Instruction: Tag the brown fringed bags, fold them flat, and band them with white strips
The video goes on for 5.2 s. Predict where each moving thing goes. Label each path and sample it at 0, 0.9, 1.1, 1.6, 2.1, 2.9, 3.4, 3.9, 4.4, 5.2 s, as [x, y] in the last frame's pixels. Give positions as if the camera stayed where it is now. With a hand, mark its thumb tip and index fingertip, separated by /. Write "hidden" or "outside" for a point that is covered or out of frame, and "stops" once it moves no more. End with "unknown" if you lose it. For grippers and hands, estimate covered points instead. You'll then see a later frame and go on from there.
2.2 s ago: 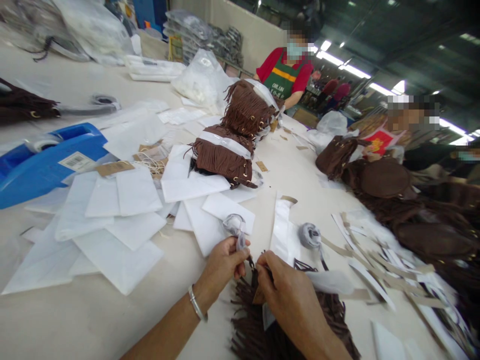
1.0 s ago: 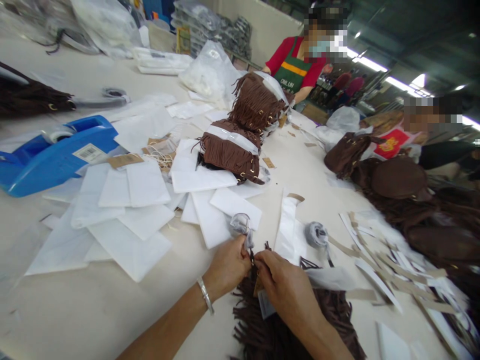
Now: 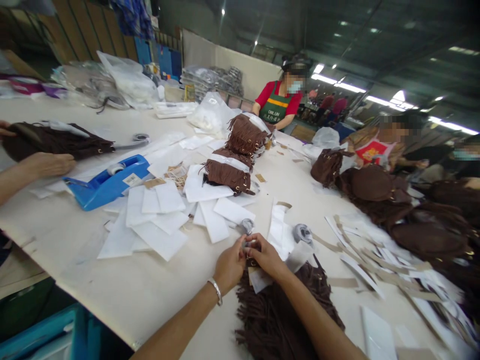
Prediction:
brown fringed bag: [287, 312] [289, 322] [292, 322] [291, 325] [289, 316] [287, 316] [286, 321] [285, 317] [284, 310] [284, 310]
brown and white hang tag: [257, 276] [257, 284] [257, 283] [246, 282] [242, 282] [243, 282] [244, 274] [242, 266] [245, 255] [247, 267]
left hand: [243, 256]/[246, 235] [235, 253]/[242, 237] [225, 263]/[229, 246] [229, 256]/[227, 243] [230, 254]/[228, 242] [243, 252]/[240, 255] [241, 260]/[241, 263] [235, 252]/[240, 255] [235, 258]/[240, 248] [244, 261]/[247, 258]
right hand: [250, 251]/[247, 243] [253, 250]/[252, 244] [253, 252]/[250, 246] [248, 257]/[246, 260] [244, 259]/[242, 261] [248, 256]/[246, 263] [253, 258]/[247, 257] [251, 271]/[244, 273] [255, 261]/[251, 254] [253, 261]/[244, 238]

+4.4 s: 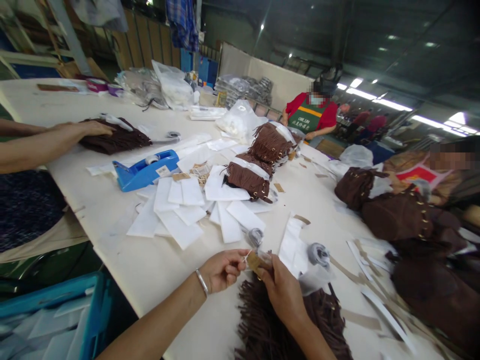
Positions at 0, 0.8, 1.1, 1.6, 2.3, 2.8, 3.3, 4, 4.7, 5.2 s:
brown fringed bag: [289, 325] [289, 325] [294, 333] [302, 348] [289, 345] [296, 358] [303, 338] [304, 309] [306, 329] [307, 334]
brown and white hang tag: [254, 261] [254, 273] [245, 273] [231, 273] [210, 273] stops
left hand: [245, 261]/[250, 253] [253, 266]/[257, 264] [244, 259]/[243, 265] [211, 268]/[209, 257] [298, 291]/[283, 276] [298, 284]/[297, 283] [286, 284]/[282, 299] [279, 291]/[276, 286] [288, 285]/[286, 287] [289, 281]/[284, 276]
right hand: [264, 269]/[260, 260] [262, 269]/[256, 243] [256, 272]/[247, 257] [270, 301]/[265, 281] [310, 309]/[310, 291] [315, 310]/[314, 294] [331, 305]/[321, 294] [281, 244]/[271, 236] [296, 288]/[290, 287] [299, 289]/[293, 292]

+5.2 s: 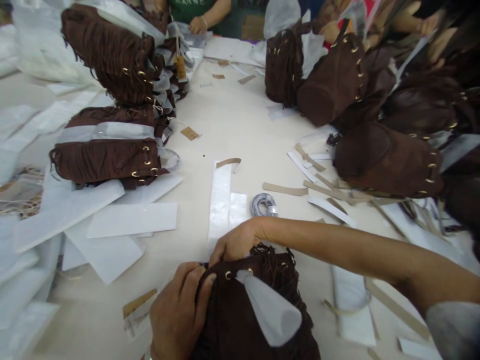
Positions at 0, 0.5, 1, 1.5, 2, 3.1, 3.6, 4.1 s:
brown fringed bag: [247, 315] [249, 341] outside [247, 335] [248, 325] [265, 325] [260, 329] [249, 332]
left hand: [209, 278]/[204, 271] [202, 280]/[215, 264] [221, 263]/[226, 252] [275, 282]/[253, 267] [261, 286]/[260, 282] [261, 282]/[260, 282] [246, 282]/[244, 267] [223, 306]/[220, 286]
right hand: [228, 271]/[216, 289] [284, 290]/[259, 258] [293, 307]/[277, 288] [322, 303]/[321, 307] [272, 214]/[272, 206] [257, 267]/[264, 284] [283, 314]/[265, 290] [280, 302]/[267, 286]

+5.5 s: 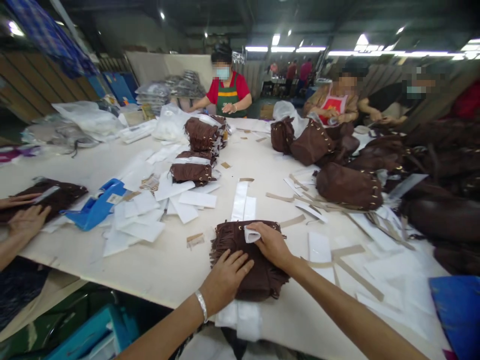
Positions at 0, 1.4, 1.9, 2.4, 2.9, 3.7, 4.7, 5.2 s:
brown fringed bag: [250, 260] [249, 254] [250, 255] [250, 252] [251, 255] [250, 250] stops
white foam sheet: [320, 255] [320, 255] [327, 244] [332, 237] [337, 297] [240, 286] [256, 282] [259, 274]
left hand: [247, 281]/[256, 263] [246, 284]/[260, 267] [249, 282]/[261, 264] [247, 278]/[260, 262] [258, 272]/[256, 258] [240, 273]/[255, 260] [243, 289]/[254, 266] [242, 273]/[255, 260]
right hand: [255, 237]/[246, 228] [294, 282]/[285, 273] [321, 262]/[335, 262] [338, 251]/[348, 242] [349, 302]/[336, 297] [246, 288]/[244, 294] [259, 294]/[254, 289] [261, 292]/[256, 286]

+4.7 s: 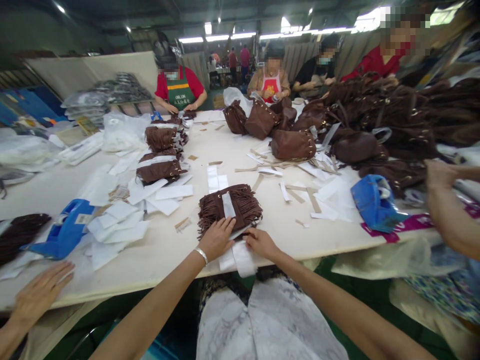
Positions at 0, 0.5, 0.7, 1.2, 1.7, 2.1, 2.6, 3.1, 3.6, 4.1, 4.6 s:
left hand: [233, 240]/[236, 221] [229, 229]/[236, 217] [231, 233]/[236, 221] [241, 240]/[236, 221] [237, 235]/[242, 225] [238, 237]/[248, 226] [237, 240]/[247, 230] [238, 241]/[245, 231] [212, 238]/[216, 225] [207, 236]/[213, 236] [203, 205]/[199, 207]
right hand: [245, 238]/[241, 237] [248, 237]/[243, 237] [248, 237]/[245, 238] [250, 237]/[247, 239] [249, 233]/[241, 227] [265, 204]/[264, 209] [252, 202]/[258, 203] [251, 204]/[253, 207] [234, 224]/[229, 222] stops

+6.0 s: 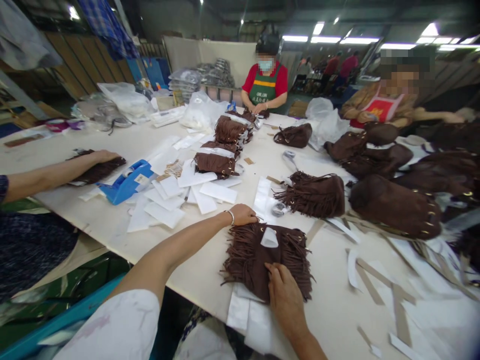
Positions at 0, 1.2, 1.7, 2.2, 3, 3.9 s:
left hand: [259, 221]/[251, 223] [237, 247]/[235, 252] [261, 267]/[264, 249] [245, 268]/[249, 253] [254, 302]/[268, 284] [269, 281]/[267, 283]
right hand: [274, 282]/[266, 266] [274, 280]/[267, 266] [276, 282]/[267, 267] [275, 280]/[268, 268] [274, 283]/[268, 271] [306, 265]/[296, 259]

